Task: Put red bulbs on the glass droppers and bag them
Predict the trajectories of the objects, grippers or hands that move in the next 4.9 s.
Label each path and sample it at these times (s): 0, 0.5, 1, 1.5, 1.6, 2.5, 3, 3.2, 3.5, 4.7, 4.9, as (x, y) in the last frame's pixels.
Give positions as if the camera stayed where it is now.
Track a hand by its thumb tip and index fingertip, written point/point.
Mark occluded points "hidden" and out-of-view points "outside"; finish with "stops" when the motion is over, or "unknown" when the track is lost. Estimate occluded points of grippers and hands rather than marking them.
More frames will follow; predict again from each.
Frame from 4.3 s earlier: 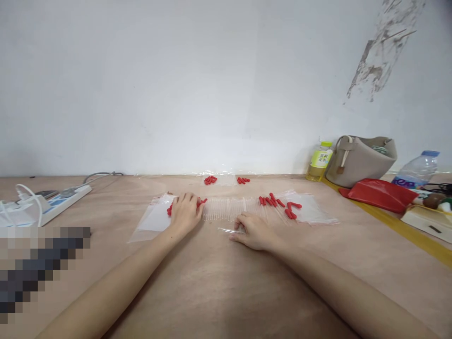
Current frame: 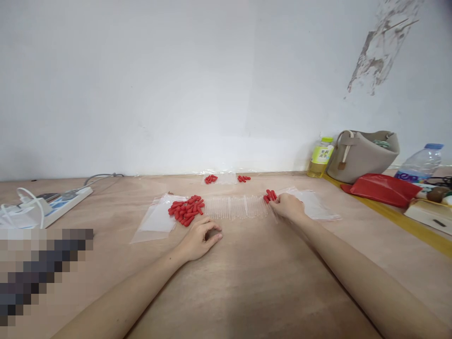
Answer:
clear glass dropper tube: hidden (263, 208) (251, 204) (231, 229) (230, 228) (234, 220) (234, 224) (235, 226) (235, 227) (268, 193) (283, 199)
red rubber bulb: hidden hidden hidden (201, 200) (200, 198) (216, 220) (216, 226) (218, 230) (218, 231) (258, 183) (277, 189)
left hand: (221, 235)/(223, 233) (221, 234)/(223, 232) (203, 207)/(203, 208) (205, 203)/(205, 204) (207, 200)/(207, 200) (219, 224)/(215, 220) (223, 229)/(224, 231) (225, 232)/(225, 235) (225, 234)/(225, 235) (217, 222)/(218, 217) (215, 224)/(222, 224)
right hand: (270, 200)/(277, 208) (265, 204)/(269, 210) (254, 206)/(256, 210) (237, 233)/(239, 228) (235, 232)/(238, 228) (240, 222)/(240, 224) (238, 226)/(238, 228) (239, 226)/(239, 228) (238, 227)/(239, 231) (266, 195)/(267, 201) (281, 198)/(283, 204)

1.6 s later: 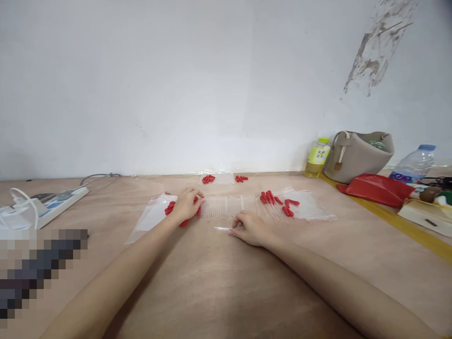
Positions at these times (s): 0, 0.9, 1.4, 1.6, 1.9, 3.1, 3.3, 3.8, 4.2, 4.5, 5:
clear glass dropper tube: (227, 229) (230, 220) (230, 225) (231, 227) (231, 227) (264, 193) (280, 199) (276, 205) (274, 205) hidden hidden
red rubber bulb: (197, 199) (212, 220) (212, 227) (214, 230) (214, 232) (255, 183) (274, 189) (270, 194) (269, 194) hidden hidden
left hand: (204, 200)/(204, 201) (216, 224)/(212, 220) (220, 229)/(220, 231) (221, 232)/(222, 235) (221, 234)/(222, 235) (213, 223)/(215, 218) (212, 224)/(219, 224) (216, 230)/(222, 231) (217, 230)/(222, 232) (208, 220)/(209, 222) (199, 222)/(197, 221)
right hand: (231, 232)/(235, 228) (236, 222)/(236, 225) (235, 226)/(235, 228) (235, 226)/(236, 229) (235, 227)/(235, 231) (263, 195)/(264, 201) (278, 199)/(279, 205) (275, 201)/(280, 207) (271, 201)/(277, 208) (264, 201)/(266, 205) (262, 205)/(266, 211)

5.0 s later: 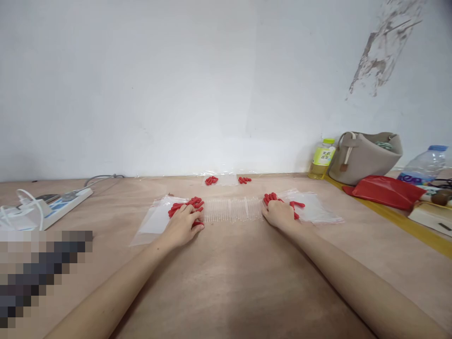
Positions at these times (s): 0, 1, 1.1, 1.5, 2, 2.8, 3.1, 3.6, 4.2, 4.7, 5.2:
clear glass dropper tube: (262, 209) (231, 222) (232, 223) (234, 226) (236, 232) (258, 198) (286, 205) (278, 206) hidden hidden (282, 209)
red rubber bulb: (197, 221) (214, 222) (216, 223) (217, 226) (219, 234) (250, 186) (279, 196) (272, 196) stops
clear glass dropper tube: hidden hidden hidden hidden hidden hidden hidden hidden (259, 205) (249, 209) (244, 213)
red rubber bulb: hidden hidden hidden hidden hidden hidden hidden hidden hidden (181, 210) (228, 232)
left hand: (203, 225)/(200, 223) (221, 222)/(221, 222) (220, 222)/(223, 225) (224, 229)/(225, 227) (227, 237)/(227, 240) (218, 233)/(216, 210) (219, 236)/(218, 214) (219, 236)/(220, 219) (197, 208)/(194, 206) (190, 207)/(187, 209) (227, 235)/(230, 233)
right hand: (266, 207)/(270, 213) (240, 225)/(239, 228) (240, 226)/(238, 228) (239, 228)/(238, 233) (238, 232)/(240, 238) (259, 200)/(260, 207) (284, 204)/(290, 210) (272, 200)/(275, 205) (262, 207)/(266, 213) (251, 211)/(249, 210) (248, 216)/(244, 216)

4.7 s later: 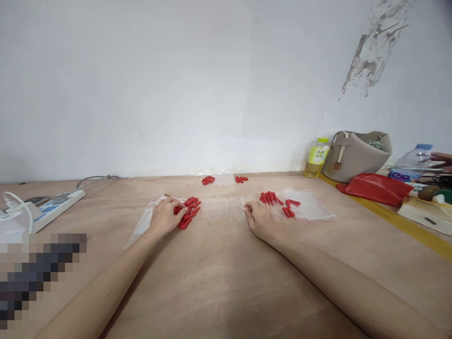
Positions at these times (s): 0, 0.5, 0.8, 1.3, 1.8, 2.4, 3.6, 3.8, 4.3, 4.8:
clear glass dropper tube: (246, 208) (242, 212) (237, 219) (238, 223) (237, 226) (239, 232) (279, 203) (279, 203) hidden hidden
red rubber bulb: (177, 210) (226, 231) (226, 230) (223, 223) (222, 227) (224, 233) (273, 193) stops
left hand: (186, 207)/(184, 209) (224, 234)/(227, 233) (229, 232)/(228, 226) (225, 226)/(229, 226) (226, 228)/(229, 231) (231, 235)/(229, 239) (221, 233)/(214, 239) (220, 233)/(214, 239) (220, 232)/(214, 239) (194, 211)/(190, 215)
right hand: (248, 210)/(246, 209) (245, 215)/(241, 215) (242, 221)/(238, 222) (243, 224)/(239, 225) (241, 226)/(238, 228) (242, 231)/(241, 236) (275, 201)/(276, 202) (275, 199)/(277, 201) (262, 205)/(264, 207) (258, 209)/(256, 208)

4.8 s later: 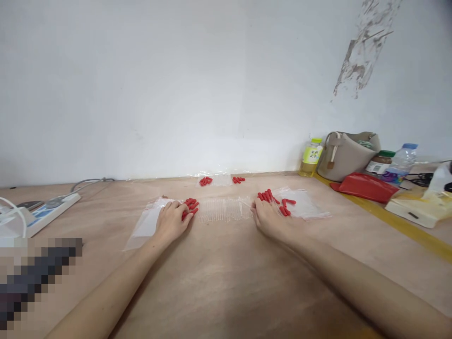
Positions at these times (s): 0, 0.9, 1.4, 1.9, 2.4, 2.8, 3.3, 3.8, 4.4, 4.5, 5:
clear glass dropper tube: (249, 206) (241, 223) (237, 229) (239, 233) (240, 240) (253, 215) (260, 206) hidden hidden hidden (266, 209)
red rubber bulb: (185, 214) (219, 231) (222, 230) (223, 238) (226, 242) (238, 206) (256, 197) stops
clear glass dropper tube: hidden hidden hidden hidden hidden hidden hidden (251, 206) (252, 201) (248, 205) (235, 228)
red rubber bulb: hidden (196, 225) (196, 225) (196, 225) (196, 225) (196, 225) (196, 225) (201, 223) (206, 221) (213, 224) (218, 229)
left hand: (193, 213)/(189, 216) (221, 232)/(221, 230) (224, 231)/(227, 233) (227, 238)/(229, 241) (229, 243)/(232, 243) (221, 238)/(223, 230) (221, 239)/(224, 239) (210, 226)/(208, 227) (207, 222)/(209, 217) (214, 225)/(216, 224) (222, 232)/(225, 230)
right hand: (256, 209)/(254, 208) (246, 225)/(242, 226) (240, 232)/(237, 234) (241, 233)/(235, 236) (236, 239)/(238, 246) (255, 216)/(251, 219) (255, 200)/(261, 203) (253, 204)/(253, 204) (253, 201)/(254, 206) (251, 208)/(249, 210) (239, 231)/(235, 232)

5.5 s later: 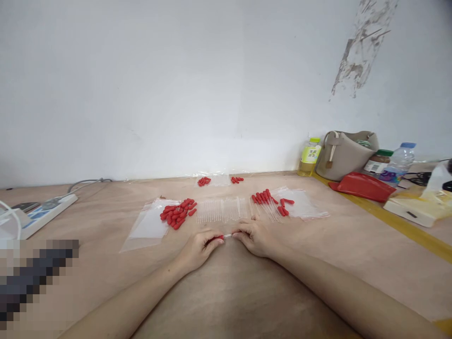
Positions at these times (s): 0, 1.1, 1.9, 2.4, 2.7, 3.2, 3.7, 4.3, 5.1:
clear glass dropper tube: (234, 234) (254, 206) (256, 207) (257, 208) (259, 210) (259, 210) (259, 210) (259, 210) hidden
red rubber bulb: (218, 238) (246, 194) (252, 197) stops
clear glass dropper tube: hidden hidden hidden (248, 206) (236, 218) (236, 227) (231, 230) (233, 237) (246, 216)
red rubber bulb: hidden hidden hidden hidden (190, 210) (211, 233) (214, 230) (216, 241) (230, 211)
left hand: (223, 239)/(225, 242) (216, 239)/(218, 233) (216, 238)/(218, 239) (197, 215)/(196, 215) (192, 211)/(193, 211) (215, 234)/(218, 232) (218, 231)/(219, 231) (222, 241)/(223, 243) (214, 238)/(212, 234)
right hand: (235, 234)/(232, 237) (255, 207)/(254, 212) (253, 203)/(254, 204) (251, 202)/(251, 203) (246, 225)/(235, 218) (240, 228)/(236, 230) (236, 233)/(230, 234) (235, 237)/(235, 243) (246, 216)/(245, 222)

